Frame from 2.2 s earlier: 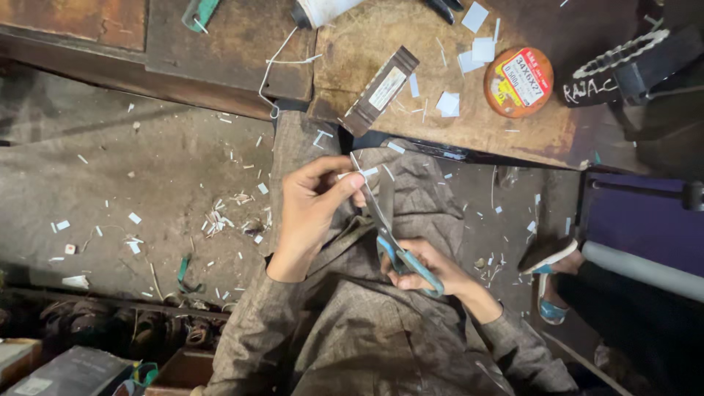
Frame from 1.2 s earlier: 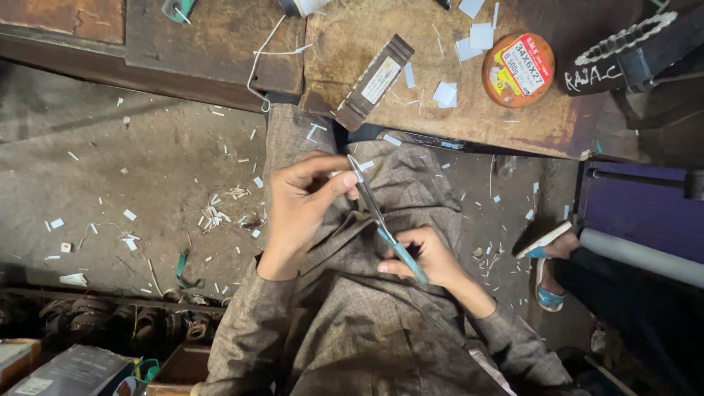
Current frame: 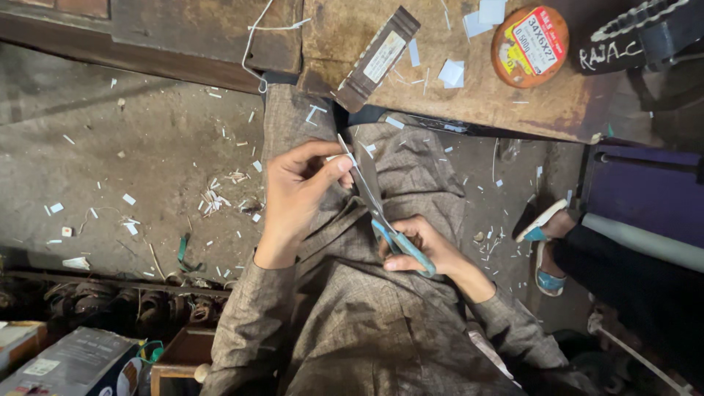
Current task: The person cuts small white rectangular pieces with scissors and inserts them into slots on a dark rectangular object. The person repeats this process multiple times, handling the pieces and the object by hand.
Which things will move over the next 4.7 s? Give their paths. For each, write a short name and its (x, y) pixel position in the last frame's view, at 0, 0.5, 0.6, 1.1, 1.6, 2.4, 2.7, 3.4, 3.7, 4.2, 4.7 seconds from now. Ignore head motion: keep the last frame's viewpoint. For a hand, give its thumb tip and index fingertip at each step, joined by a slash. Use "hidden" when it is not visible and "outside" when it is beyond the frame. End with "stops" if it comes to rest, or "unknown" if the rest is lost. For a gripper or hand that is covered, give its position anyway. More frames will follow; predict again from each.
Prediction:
blue-handled scissors: (378, 217) (382, 218) (382, 217) (377, 217) (380, 215) (379, 218) (378, 217) (364, 223) stops
small white paper strip: (349, 160) (350, 165) (350, 165) (346, 163) (345, 168) (351, 170) (350, 168) (402, 183) (410, 178) (405, 174) (403, 179)
left hand: (346, 162)/(347, 152) (345, 165)/(347, 158) (345, 165)/(345, 158) (341, 163)/(341, 156) (341, 169)/(342, 163) (345, 170)/(345, 164) (345, 166)/(347, 161) (394, 183)/(392, 174) (401, 186)/(395, 178) (401, 176)/(397, 168) (407, 180)/(403, 172)
right hand: (386, 269)/(386, 256) (382, 263)/(390, 256) (383, 259)/(390, 253) (379, 262)/(385, 255) (384, 257)/(397, 252) (385, 264)/(389, 252) (382, 262)/(389, 255) (404, 189)/(409, 182) (423, 178)/(423, 171) (411, 178)/(415, 170) (418, 179)/(420, 176)

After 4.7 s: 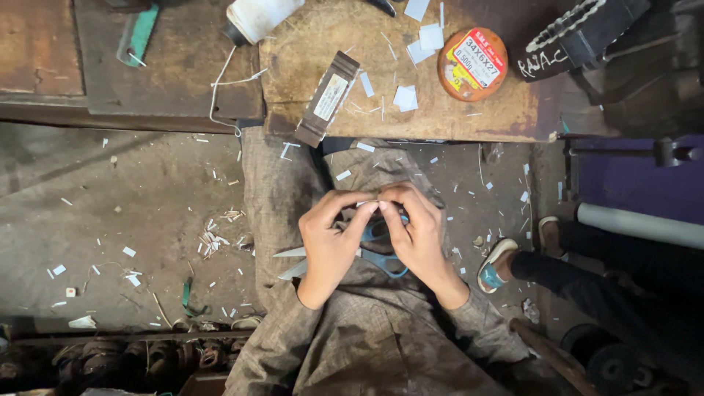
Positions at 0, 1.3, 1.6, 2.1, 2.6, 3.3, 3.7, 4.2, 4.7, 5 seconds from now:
dark rectangular slotted stator core with label: (328, 99) (328, 99) (328, 99) (328, 99) (292, 94) (298, 89) (304, 82) (325, 86) (312, 77) (318, 75)
small white paper strip: (368, 204) (358, 193) (360, 201) (408, 183) (337, 115) (324, 109) (327, 107) (330, 104) (334, 101) hidden
left hand: (372, 203)/(366, 197) (352, 194)/(348, 195) (358, 205)/(356, 201) (349, 125)/(339, 111) (291, 50)/(276, 31) (297, 47)/(277, 28) (312, 51)/(292, 27) (344, 58)/(323, 32) (334, 47)/(314, 29) (339, 53)/(318, 28)
right hand: (382, 201)/(384, 198) (369, 198)/(367, 188) (369, 210)/(368, 200) (409, 188)/(419, 178) (342, 123)/(348, 113) (329, 109)/(337, 102) (332, 111)/(336, 103) (342, 119)/(347, 99) (340, 112)/(347, 104) (340, 115)/(350, 113)

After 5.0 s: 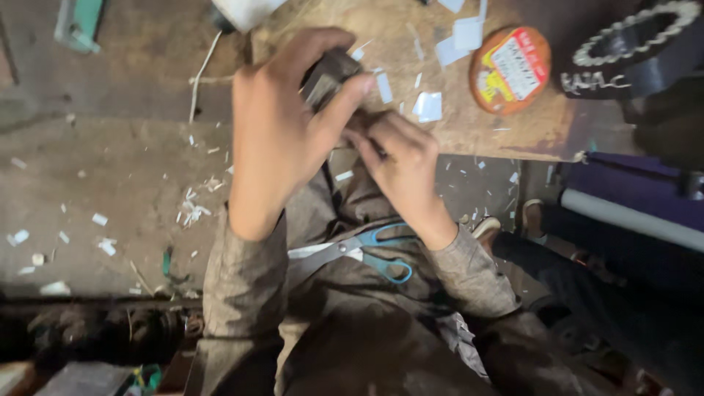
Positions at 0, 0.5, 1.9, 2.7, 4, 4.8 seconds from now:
dark rectangular slotted stator core with label: (331, 88) (332, 86) (344, 127) stops
left hand: (368, 80)/(342, 44) (355, 85)/(339, 44) (350, 238)/(339, 233) (364, 237)/(359, 216) outside outside
right hand: (353, 133)/(366, 133) (355, 120)/(373, 117) (449, 133)/(457, 106) (421, 127)/(417, 95) (494, 196)/(488, 186) (372, 199)/(374, 191)

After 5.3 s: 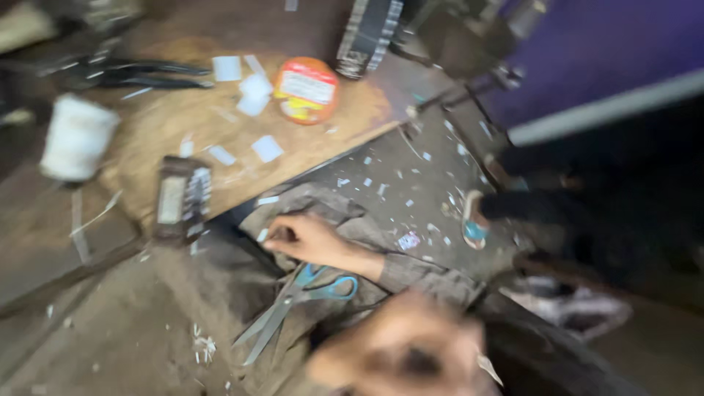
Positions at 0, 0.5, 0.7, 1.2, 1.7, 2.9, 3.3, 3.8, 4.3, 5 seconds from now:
blue-handled scissors: (292, 297) (292, 297) (292, 297) (292, 297) (292, 297) (273, 278) (280, 279) (281, 279) stops
small white paper square: (266, 148) (266, 148) (266, 148) (276, 207) (288, 249) (176, 271) (196, 259) (204, 256) stops
right hand: (263, 246)/(267, 235) (263, 242)/(265, 233) (282, 219)/(284, 206) (284, 213)/(281, 203) (299, 254)/(286, 244) (286, 321)/(289, 304) (283, 315)/(290, 301) (283, 313)/(292, 302) (290, 305)/(300, 300) (288, 311)/(299, 301)

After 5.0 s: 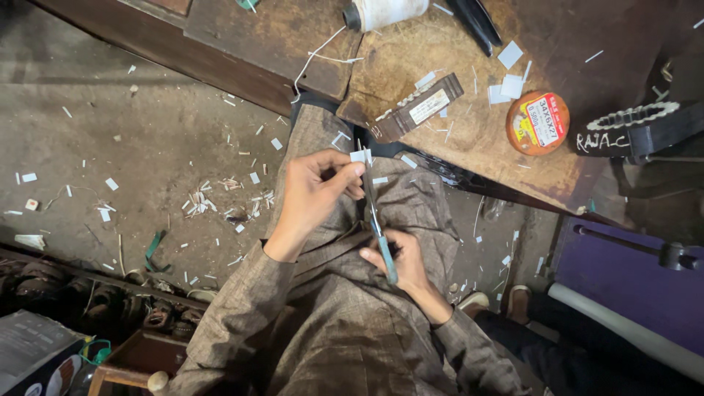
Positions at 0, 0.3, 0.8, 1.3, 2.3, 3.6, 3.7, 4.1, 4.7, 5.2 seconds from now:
blue-handled scissors: (377, 225) (376, 226) (383, 227) (441, 220) (415, 216) (393, 242) (392, 242) (391, 236) (389, 247) (388, 245)
small white paper square: (360, 158) (358, 160) (373, 181) (388, 212) (386, 186) (381, 194) (384, 194) (374, 176) (384, 194) (385, 194)
left hand: (358, 166)/(359, 169) (359, 170)/(359, 172) (374, 195)/(374, 196) (390, 219)/(388, 215) (386, 192)/(382, 177) (382, 194)/(381, 188) (382, 195)/(382, 183) (367, 181)/(356, 167) (380, 197)/(378, 191) (381, 196)/(378, 190)
right hand: (362, 251)/(373, 252) (361, 251)/(371, 251) (366, 252)/(373, 252) (403, 231)/(417, 215) (407, 264)/(405, 241) (397, 281)/(404, 282) (396, 281)/(401, 281) (395, 282)/(390, 273) (394, 291)/(394, 279) (393, 290)/(393, 277)

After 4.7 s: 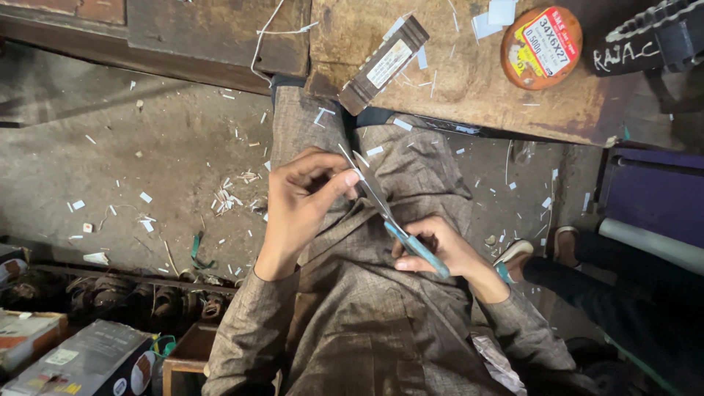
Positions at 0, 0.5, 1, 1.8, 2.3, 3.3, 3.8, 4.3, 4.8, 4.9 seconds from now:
blue-handled scissors: (391, 221) (390, 220) (389, 216) (360, 226) (373, 230) stops
small white paper square: (357, 174) (359, 174) (355, 175) (382, 183) (402, 190) (421, 185) (420, 179) (423, 186) (413, 182) hidden
left hand: (353, 178)/(351, 171) (355, 177)/(352, 170) (350, 177)/(349, 169) (308, 173)/(298, 164) (389, 192)/(390, 185) (405, 179)/(407, 177) (407, 179)/(401, 166) (410, 184)/(410, 182) (404, 178)/(403, 176) (406, 179)/(405, 177)
right hand: (398, 268)/(399, 254) (397, 267)/(397, 253) (396, 260)/(403, 254) (395, 251)/(395, 220) (410, 192)/(421, 184) (433, 193)/(441, 190) (435, 191)/(441, 187) (437, 194)/(445, 189) (426, 196)/(428, 175) (425, 197)/(425, 176)

